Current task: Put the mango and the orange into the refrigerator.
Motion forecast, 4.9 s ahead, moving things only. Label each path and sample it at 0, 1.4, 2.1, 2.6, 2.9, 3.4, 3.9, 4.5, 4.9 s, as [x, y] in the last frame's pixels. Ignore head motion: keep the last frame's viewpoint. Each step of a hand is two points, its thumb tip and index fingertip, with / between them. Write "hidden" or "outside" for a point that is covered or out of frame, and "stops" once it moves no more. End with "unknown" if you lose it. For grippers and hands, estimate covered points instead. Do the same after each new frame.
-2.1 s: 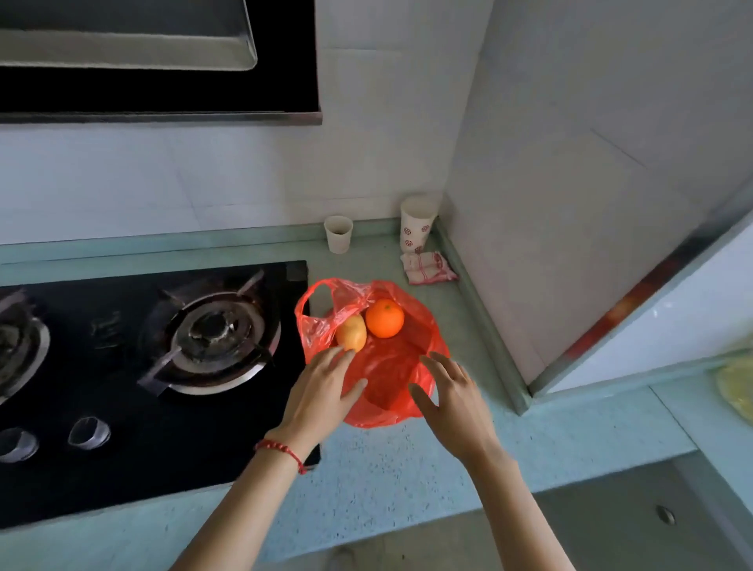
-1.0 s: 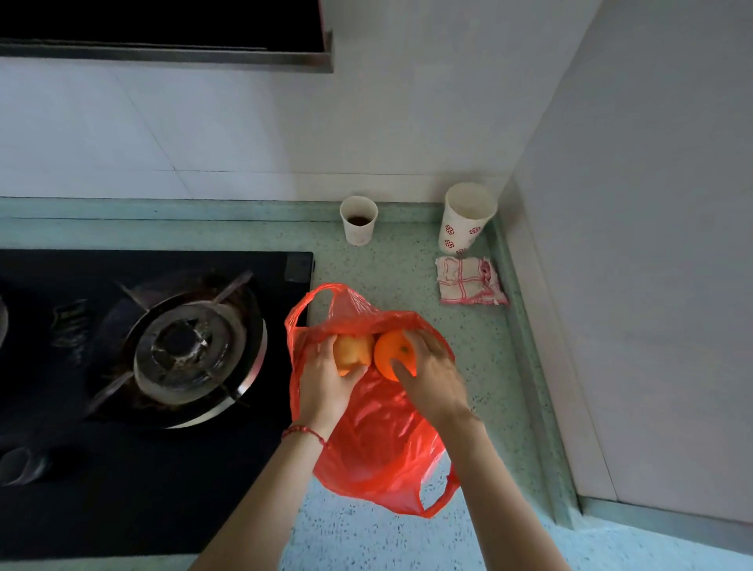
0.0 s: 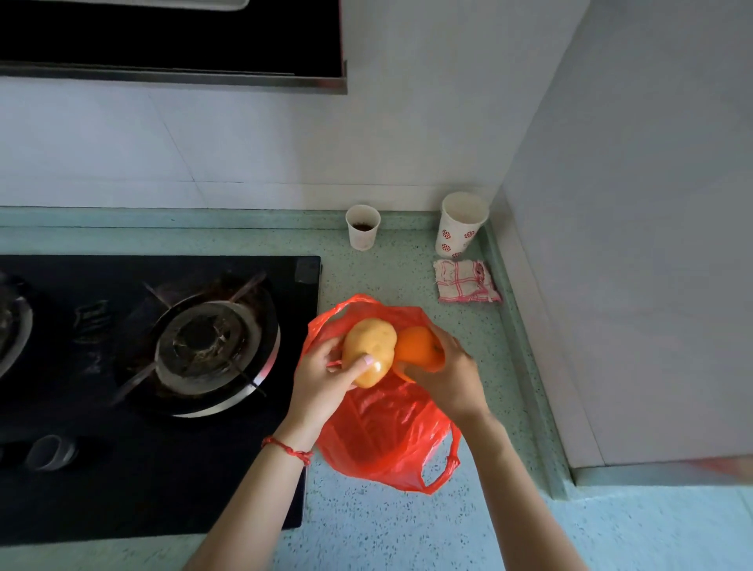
yellow mango: [368, 351] outside outside hidden hidden hidden hidden hidden hidden
orange: [418, 351] [312, 519] outside hidden hidden hidden hidden hidden hidden
left hand: [370, 358]/[361, 338] outside outside unknown
right hand: [396, 364]/[427, 316] [306, 542]/[298, 461] outside unknown

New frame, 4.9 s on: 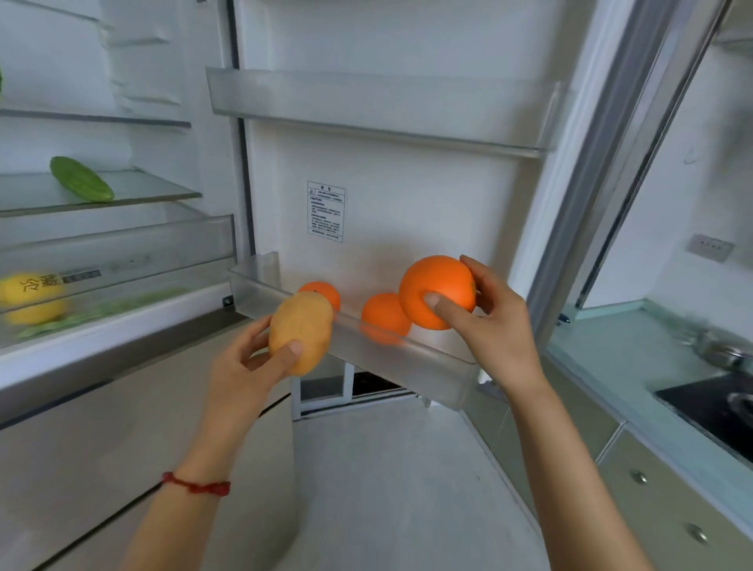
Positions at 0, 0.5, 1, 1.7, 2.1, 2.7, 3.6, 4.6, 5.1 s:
yellow mango: [301, 332] [297, 339] [293, 349] [180, 379] outside outside outside outside outside
orange: [437, 292] [423, 334] [426, 339] [425, 346] [425, 346] hidden hidden hidden hidden
left hand: [299, 342]/[279, 310] [304, 348]/[279, 318] [296, 358]/[273, 328] [178, 391]/[151, 359] outside outside [7, 172]/outside outside outside
right hand: [427, 292]/[457, 250] [404, 323]/[428, 325] [408, 317]/[437, 333] [281, 322]/[285, 293] [154, 361]/[163, 327] [121, 268]/[122, 242] [133, 207]/[130, 192] [115, 203]/[113, 191] [113, 205]/[113, 194]

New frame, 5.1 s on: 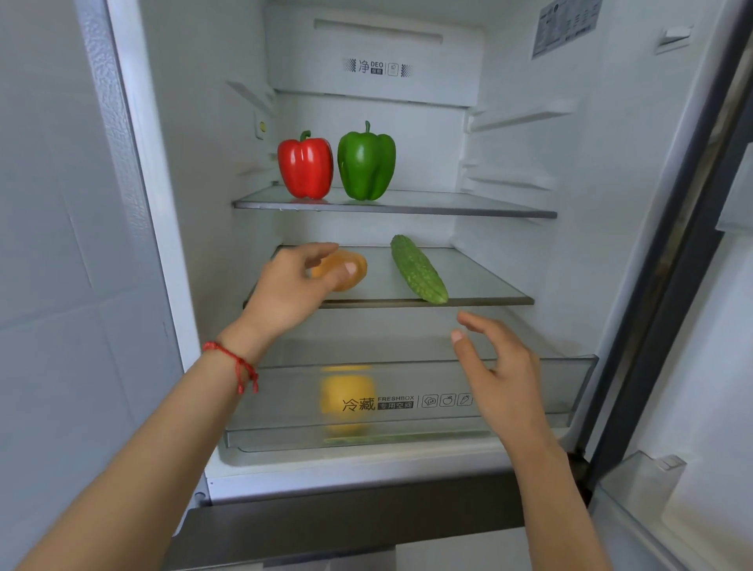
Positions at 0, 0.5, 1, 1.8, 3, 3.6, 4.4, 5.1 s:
clear plastic fridge drawer: [406, 403] [406, 403] [397, 380] [389, 344] stops
left hand: [356, 260]/[340, 240] [358, 374]/[347, 339] [350, 350]/[345, 310] [347, 318]/[343, 284] [357, 358]/[347, 320] [341, 513]/[333, 452] outside unknown
right hand: [452, 330]/[453, 312] [431, 372]/[441, 334] [420, 352]/[432, 310] [406, 323]/[430, 285] [411, 356]/[417, 326] [412, 521]/[423, 458] outside unknown

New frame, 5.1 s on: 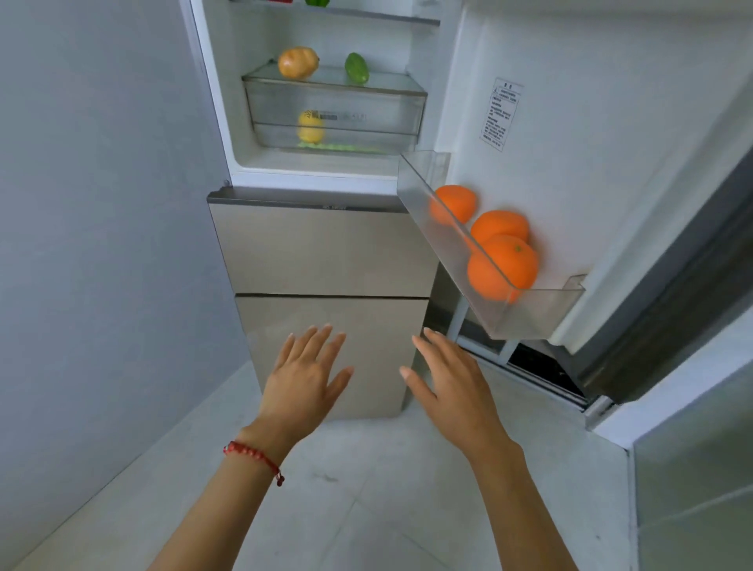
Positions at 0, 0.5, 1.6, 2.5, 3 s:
upper refrigerator door: [576, 177] [576, 177] [569, 148] [393, 82] [357, 38]
left hand: [354, 365]/[340, 327] [380, 429]/[363, 367] [451, 409]/[398, 368] [212, 440]/[180, 392] [201, 400]/[172, 346]
right hand: [403, 364]/[413, 332] [487, 421]/[493, 371] [653, 334]/[716, 299] [308, 317]/[326, 258] [307, 341]/[308, 288]

